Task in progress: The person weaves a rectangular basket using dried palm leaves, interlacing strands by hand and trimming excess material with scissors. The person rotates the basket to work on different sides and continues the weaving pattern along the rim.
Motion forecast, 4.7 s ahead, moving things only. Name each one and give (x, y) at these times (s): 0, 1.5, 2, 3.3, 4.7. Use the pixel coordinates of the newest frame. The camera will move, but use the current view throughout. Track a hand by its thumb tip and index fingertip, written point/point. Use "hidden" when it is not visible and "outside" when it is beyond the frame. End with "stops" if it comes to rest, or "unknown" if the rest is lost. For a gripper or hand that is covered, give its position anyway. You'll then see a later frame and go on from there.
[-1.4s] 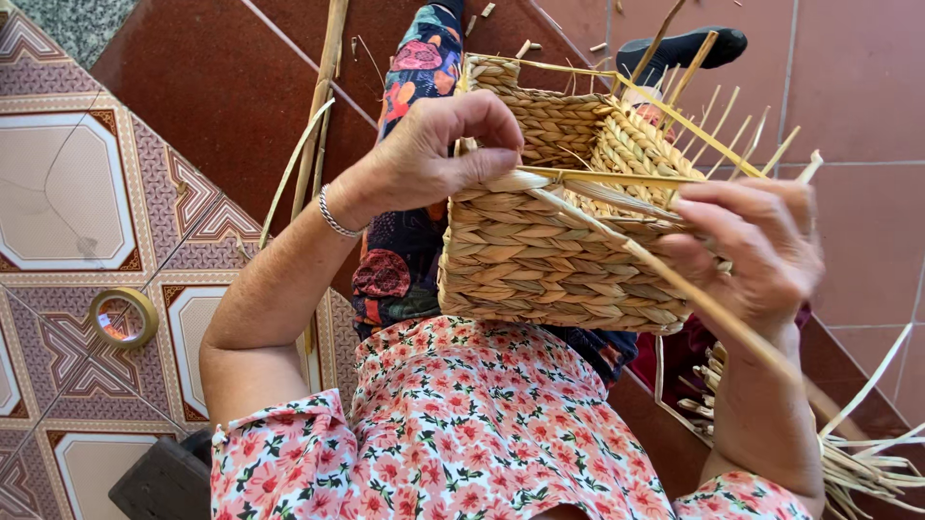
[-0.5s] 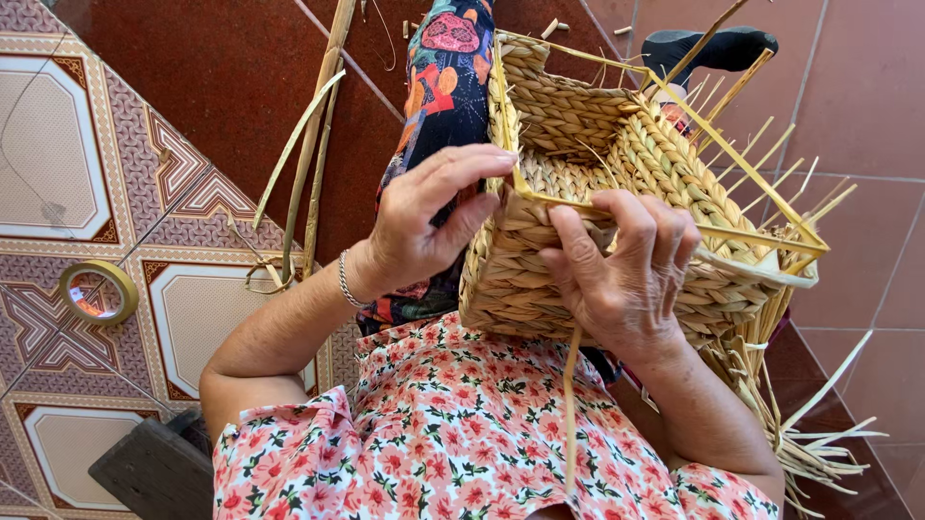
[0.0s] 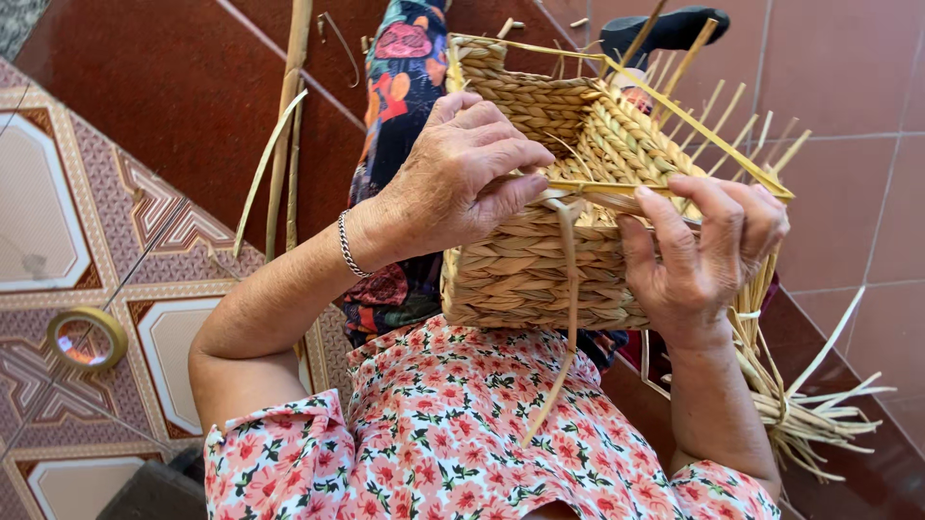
rectangular woven basket: (578, 188) (589, 198) (582, 202) (622, 199) (616, 189)
wide dried leaf strand: (629, 204) (693, 146) (668, 125) (657, 253) (634, 152)
thin dried leaf strand: (569, 318) (569, 318) (569, 318) (658, 407) hidden
left hand: (543, 186)/(542, 164) (584, 182)/(622, 160) (562, 198)/(600, 142) (612, 267)/(629, 226) (617, 238)/(628, 228)
right hand: (625, 213)/(644, 199) (614, 214)/(636, 198) (597, 194)/(620, 184) (630, 327)/(649, 353) (638, 246)/(651, 242)

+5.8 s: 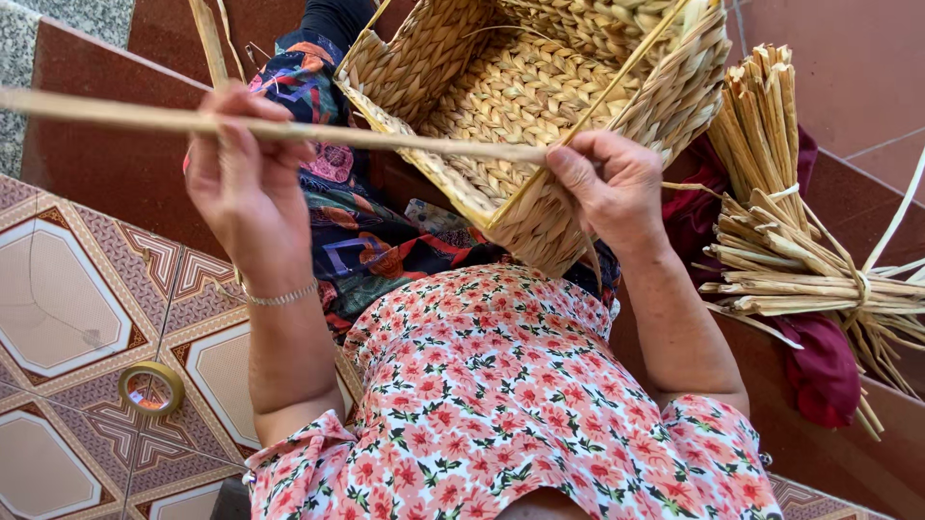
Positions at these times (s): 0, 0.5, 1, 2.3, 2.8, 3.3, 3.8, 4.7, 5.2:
wide dried leaf strand: (282, 130) (346, 81) (431, 99) (431, 81) (700, 282) (615, 242) (562, 235) (578, 297) (457, 246)
thin dried leaf strand: (593, 260) (593, 260) (593, 260) (593, 260) (593, 260) (593, 260) (593, 260) (593, 260) (647, 176)
left hand: (223, 117)/(235, 90) (228, 60)/(171, 10) (445, 119)/(465, 122) (489, 146)/(496, 136) (515, 184)/(511, 152) (543, 183)/(534, 108) (531, 195)/(532, 170) (538, 218)/(541, 173) (471, 172)/(491, 172)
right hand: (560, 149)/(553, 156) (571, 156)/(564, 127) (548, 177)/(556, 142) (608, 227)/(611, 231) (922, 405)/(880, 412) (671, 263)/(673, 233) (573, 253)/(592, 267) (608, 299)/(577, 314) (580, 171)/(600, 166)

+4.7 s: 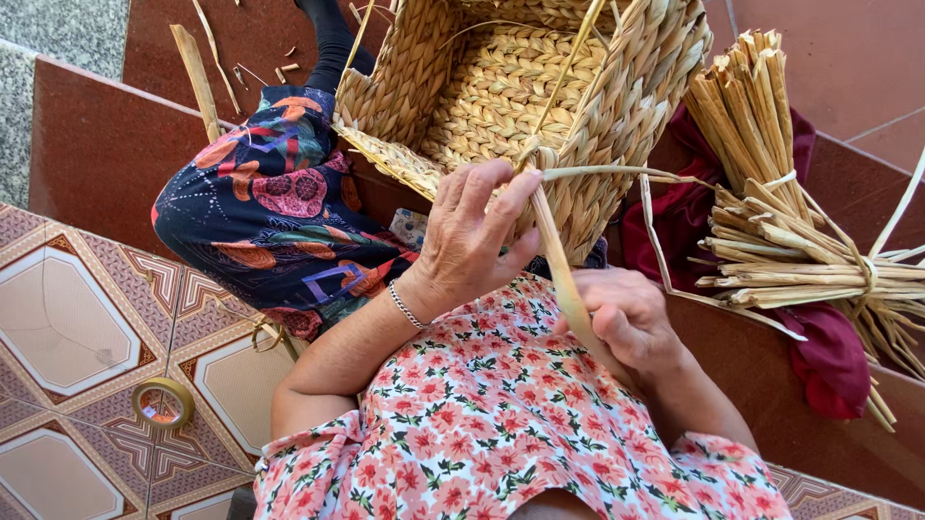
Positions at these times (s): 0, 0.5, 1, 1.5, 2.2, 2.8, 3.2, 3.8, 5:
wide dried leaf strand: (571, 296) (450, 248) (467, 278) (555, 269) (585, 193) (576, 164) (564, 174) (560, 180) (621, 180)
thin dried leaf strand: (614, 170) (641, 172) (688, 106) (600, 89) (525, 122) (417, 142) (383, 127) (497, 198) (635, 265)
left hand: (529, 218)/(529, 175) (462, 173)/(483, 172) (470, 211)/(491, 182) (505, 162)/(506, 146) (481, 183)/(451, 190) (394, 148)/(382, 136) (282, 81)/(284, 51) (510, 203)/(518, 205) (535, 218)/(512, 130)
right hand: (601, 299)/(572, 312) (570, 170)/(590, 165) (541, 147)/(574, 135) (560, 163)/(579, 162) (570, 206)/(594, 185) (561, 200)/(591, 153) (534, 200)/(562, 164) (535, 200)/(566, 189) (779, 313)/(762, 312)

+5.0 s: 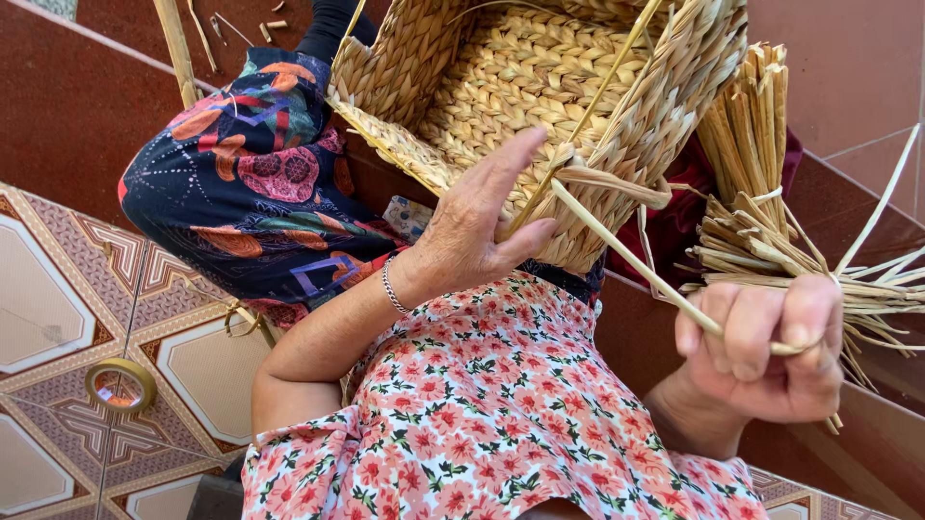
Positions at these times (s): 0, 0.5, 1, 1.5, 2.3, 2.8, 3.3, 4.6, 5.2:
rectangular woven basket: (538, 101) (541, 99) (546, 101) (549, 97) (542, 100) (541, 97) (535, 101) (549, 106) (557, 104)
wide dried leaf strand: (643, 195) (643, 195) (643, 195) (643, 195) (643, 195) (643, 195) (643, 195) (643, 195) (584, 199)
thin dried leaf strand: (658, 282) (580, 265) (586, 240) (570, 193) (564, 190) (574, 187) (571, 192) (500, 194) hidden
left hand: (550, 222)/(538, 130) (541, 210)/(541, 153) (511, 225)/(510, 198) (520, 214)/(505, 201) (510, 219)/(511, 213) (503, 207)/(521, 199) (510, 222)/(527, 206) (487, 186)/(492, 161) (535, 210)/(518, 142)
right hand: (796, 340)/(780, 339) (673, 372)/(661, 372) (648, 311)/(647, 310) (562, 228)/(569, 222) (536, 246)/(524, 221) (535, 229)/(543, 223) (534, 233)/(546, 240) (539, 233)/(539, 221) (591, 216)/(605, 219)

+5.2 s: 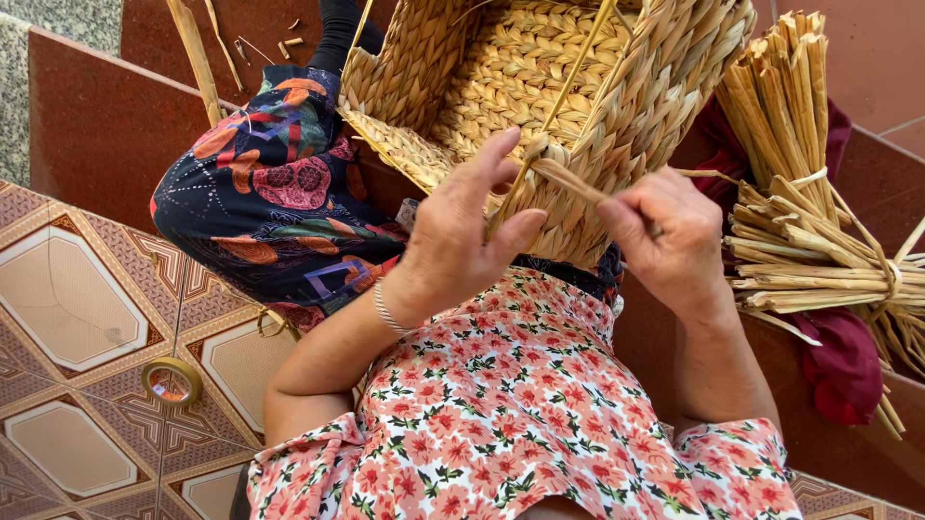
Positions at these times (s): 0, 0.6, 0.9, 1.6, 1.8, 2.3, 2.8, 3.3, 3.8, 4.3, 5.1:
rectangular woven basket: (546, 94) (536, 94) (536, 90) (530, 88) (538, 88) (532, 93) (534, 89) (534, 88) (530, 94) stops
wide dried leaf strand: (585, 191) (576, 257) (499, 285) (398, 103) (381, 92) (408, 155) (398, 121) (404, 107) (409, 91) (428, 72) (710, 358)
left hand: (530, 204)/(506, 136) (530, 185)/(517, 128) (497, 173)/(509, 153) (343, 62)/(318, 19) (347, 72)/(331, 34) (489, 138)/(500, 134) (500, 165)/(492, 144) (527, 176)/(519, 154) (523, 181)/(533, 163) (523, 170)/(528, 167) (525, 197)/(532, 149)
right hand: (595, 208)/(612, 211) (578, 290)/(606, 302) (569, 245)/(555, 239) (543, 183)/(562, 178) (547, 181)/(567, 179) (541, 189)/(564, 182) (552, 189)/(570, 184) (551, 192)/(565, 187) (546, 197)/(557, 183) (546, 189)/(552, 191) outside/(867, 461)

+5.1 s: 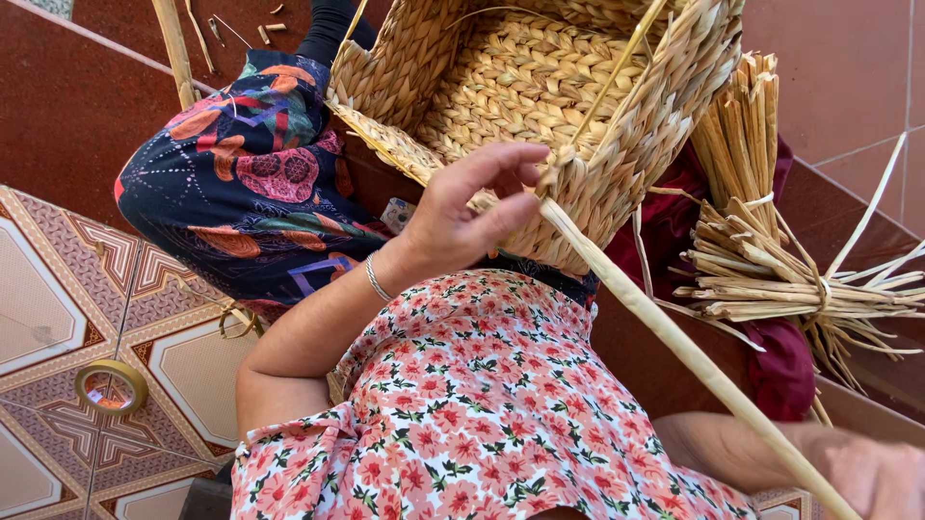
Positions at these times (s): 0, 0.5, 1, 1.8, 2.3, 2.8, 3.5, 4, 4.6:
rectangular woven basket: (538, 101) (534, 98) (531, 101) (509, 70) (438, 87) (439, 92) (528, 80) (550, 88) (546, 88)
wide dried leaf strand: (694, 361) (615, 331) (586, 338) (336, 92) (207, 79) (249, 184) (383, 104) (377, 138) (415, 128)
left hand: (530, 203)/(540, 156) (526, 200)/(530, 155) (527, 196)/(529, 169) (405, 148)/(412, 112) (359, 140)/(355, 121) (365, 135)/(376, 116) (234, 24)/outside (379, 91)/(417, 111) (528, 199)/(523, 179)
right hand: outside/(836, 452) (548, 251)/(559, 263) (553, 283)/(568, 297) (468, 173)/(472, 152) (353, 141)/(333, 131) (379, 123)/(384, 125) (578, 186)/(569, 178) (566, 216)/(549, 204) (566, 223)/(550, 206)

